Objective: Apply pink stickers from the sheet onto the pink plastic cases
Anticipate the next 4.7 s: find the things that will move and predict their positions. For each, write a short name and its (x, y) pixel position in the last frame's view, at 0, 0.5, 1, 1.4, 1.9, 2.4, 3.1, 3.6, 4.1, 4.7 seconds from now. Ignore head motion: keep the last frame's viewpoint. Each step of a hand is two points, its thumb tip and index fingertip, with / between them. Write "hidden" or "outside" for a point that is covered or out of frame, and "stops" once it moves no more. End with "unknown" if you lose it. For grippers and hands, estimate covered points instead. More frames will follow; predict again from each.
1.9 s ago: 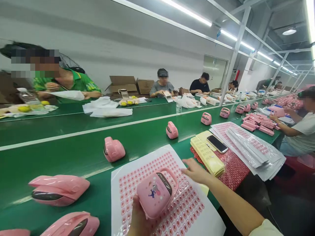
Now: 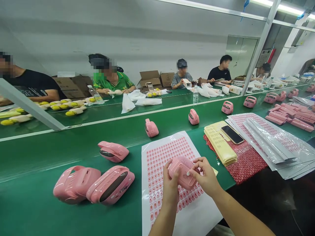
pink plastic case with handle: (183, 172) (178, 177) (153, 191) (151, 193) (148, 194) (164, 191) (162, 193) (160, 194) (120, 213) (122, 212)
left hand: (179, 165)/(172, 160) (165, 168)/(171, 163) (135, 190)/(144, 178) (129, 194)/(146, 180) (128, 198)/(148, 179) (150, 194)/(163, 178) (153, 193)/(167, 176) (149, 196)/(158, 180) (95, 230)/(116, 196) (94, 231)/(120, 194)
right hand: (190, 170)/(190, 172) (213, 151)/(212, 152) (220, 147)/(220, 145) outside/(156, 233) (167, 206)/(170, 210) (171, 185)/(172, 190) (169, 191)/(170, 187) (173, 181)/(175, 165) (160, 231)/(156, 232) (159, 231)/(151, 229)

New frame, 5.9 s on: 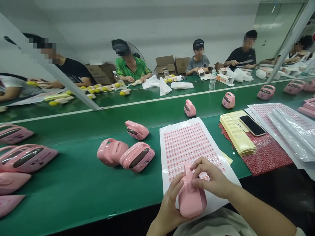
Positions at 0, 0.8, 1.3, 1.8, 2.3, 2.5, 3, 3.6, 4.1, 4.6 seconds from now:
pink plastic case with handle: (191, 195) (193, 195) (191, 193) (191, 187) (184, 115) (180, 109) (187, 108) stops
pink plastic case with handle: (190, 109) (190, 109) (190, 109) (190, 109) (190, 109) (190, 109) (195, 100) (194, 149) (187, 152) (188, 153)
left hand: (188, 215)/(178, 185) (197, 212)/(183, 183) (195, 211)/(181, 182) (196, 218)/(176, 173) (195, 148)/(194, 143) (196, 155)/(198, 150) (196, 154)/(197, 150) (179, 157)/(188, 149) (169, 156)/(174, 147) (172, 154)/(182, 148)
right hand: (190, 182)/(193, 184) (191, 184)/(195, 186) (191, 194)/(191, 163) (191, 167)/(190, 167) (189, 117)/(190, 115) (183, 110)/(183, 110) (204, 103)/(206, 103) (203, 147)/(200, 152) (238, 138)/(236, 140) (226, 137)/(227, 140)

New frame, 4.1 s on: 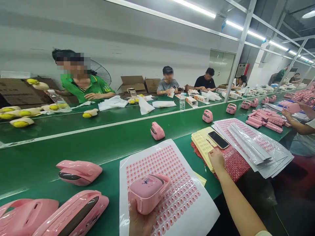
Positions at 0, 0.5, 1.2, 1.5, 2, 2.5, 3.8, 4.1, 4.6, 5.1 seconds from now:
pink plastic case with handle: (148, 192) (153, 192) (161, 194) (161, 193) (147, 204) (143, 208) (160, 204) (160, 206) (161, 206) (163, 205)
left hand: (131, 198)/(140, 182) (137, 194)/(151, 180) (154, 188)/(151, 180) (155, 188)/(150, 180) (128, 213)/(135, 194) (118, 214)/(128, 198) (142, 208)/(159, 186) (143, 212)/(161, 188) (151, 211)/(166, 190) (150, 208)/(164, 189)
right hand: (210, 153)/(208, 155) (197, 156)/(199, 159) (171, 188)/(171, 190) (172, 189)/(171, 192) (214, 143)/(215, 146) (208, 154)/(207, 150) (174, 196)/(173, 203) (172, 197)/(171, 205) (168, 207)/(168, 188) (175, 194)/(173, 202)

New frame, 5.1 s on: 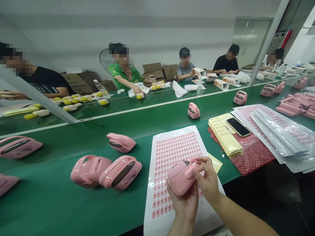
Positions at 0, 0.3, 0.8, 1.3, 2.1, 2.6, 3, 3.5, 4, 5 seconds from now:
pink plastic case with handle: (183, 176) (182, 177) (182, 177) (186, 180) (164, 183) (177, 188) (192, 199) (192, 199) (192, 200) (185, 178)
left hand: (172, 177)/(183, 165) (171, 179)/(185, 164) (173, 181)/(183, 165) (173, 180)/(183, 169) (151, 189)/(161, 173) (162, 200)/(159, 177) (193, 216)/(183, 182) (194, 215)/(181, 182) (195, 216)/(182, 183) (172, 194)/(173, 160)
right hand: (193, 170)/(191, 176) (192, 172)/(190, 178) (188, 175)/(188, 166) (200, 171)/(199, 159) (213, 190)/(209, 187) (213, 176)/(214, 180) (192, 190)/(194, 191) (194, 190)/(193, 191) (197, 200)/(190, 188) (189, 158)/(196, 159)

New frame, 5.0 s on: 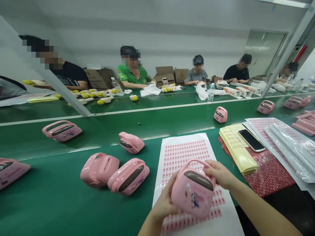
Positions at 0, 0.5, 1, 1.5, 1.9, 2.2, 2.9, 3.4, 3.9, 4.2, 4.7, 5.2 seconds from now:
pink plastic case with handle: (193, 191) (185, 118) (190, 119) stops
pink plastic case with handle: (129, 177) (129, 177) (129, 177) (153, 159) (192, 182) (185, 179) (184, 181) (190, 178) (194, 179) (194, 179) (173, 182) (172, 186)
left hand: (183, 211)/(183, 170) (182, 173)/(185, 173) (181, 175)/(187, 174) (181, 169)/(182, 167) (176, 189)/(187, 170) (168, 180)/(186, 166) (172, 178)/(178, 168) (177, 171)/(183, 166) (183, 173)/(180, 166) (182, 172)/(182, 166) (158, 189)/(162, 173) (157, 189)/(165, 175)
right hand: (201, 170)/(208, 171) (185, 115)/(186, 115) (162, 128)/(164, 122) (166, 147)/(165, 150) (202, 173)/(202, 181) (242, 145)/(240, 147) (242, 143)/(243, 146) (210, 172)/(212, 174) (198, 178)/(200, 179) (200, 181)/(200, 183) (239, 144)/(238, 145) (216, 216)/(211, 206)

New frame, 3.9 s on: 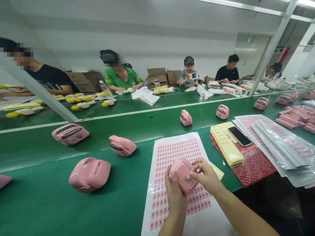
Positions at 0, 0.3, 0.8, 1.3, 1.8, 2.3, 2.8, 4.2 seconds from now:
pink plastic case with handle: (184, 175) (184, 175) (166, 181) (164, 184) (166, 187) (181, 187) (182, 186) (166, 190)
left hand: (173, 170)/(172, 165) (173, 170)/(173, 164) (150, 188)/(154, 173) (149, 188)/(158, 174) (149, 194)/(163, 174) (163, 191)/(176, 177) (166, 192)/(181, 178) (148, 198)/(163, 179)
right hand: (189, 173)/(191, 175) (190, 176)/(190, 178) (229, 141)/(228, 141) (208, 208)/(203, 199) (205, 195)/(208, 197) (188, 181)/(191, 187) (191, 180)/(191, 188) (204, 207)/(202, 208)

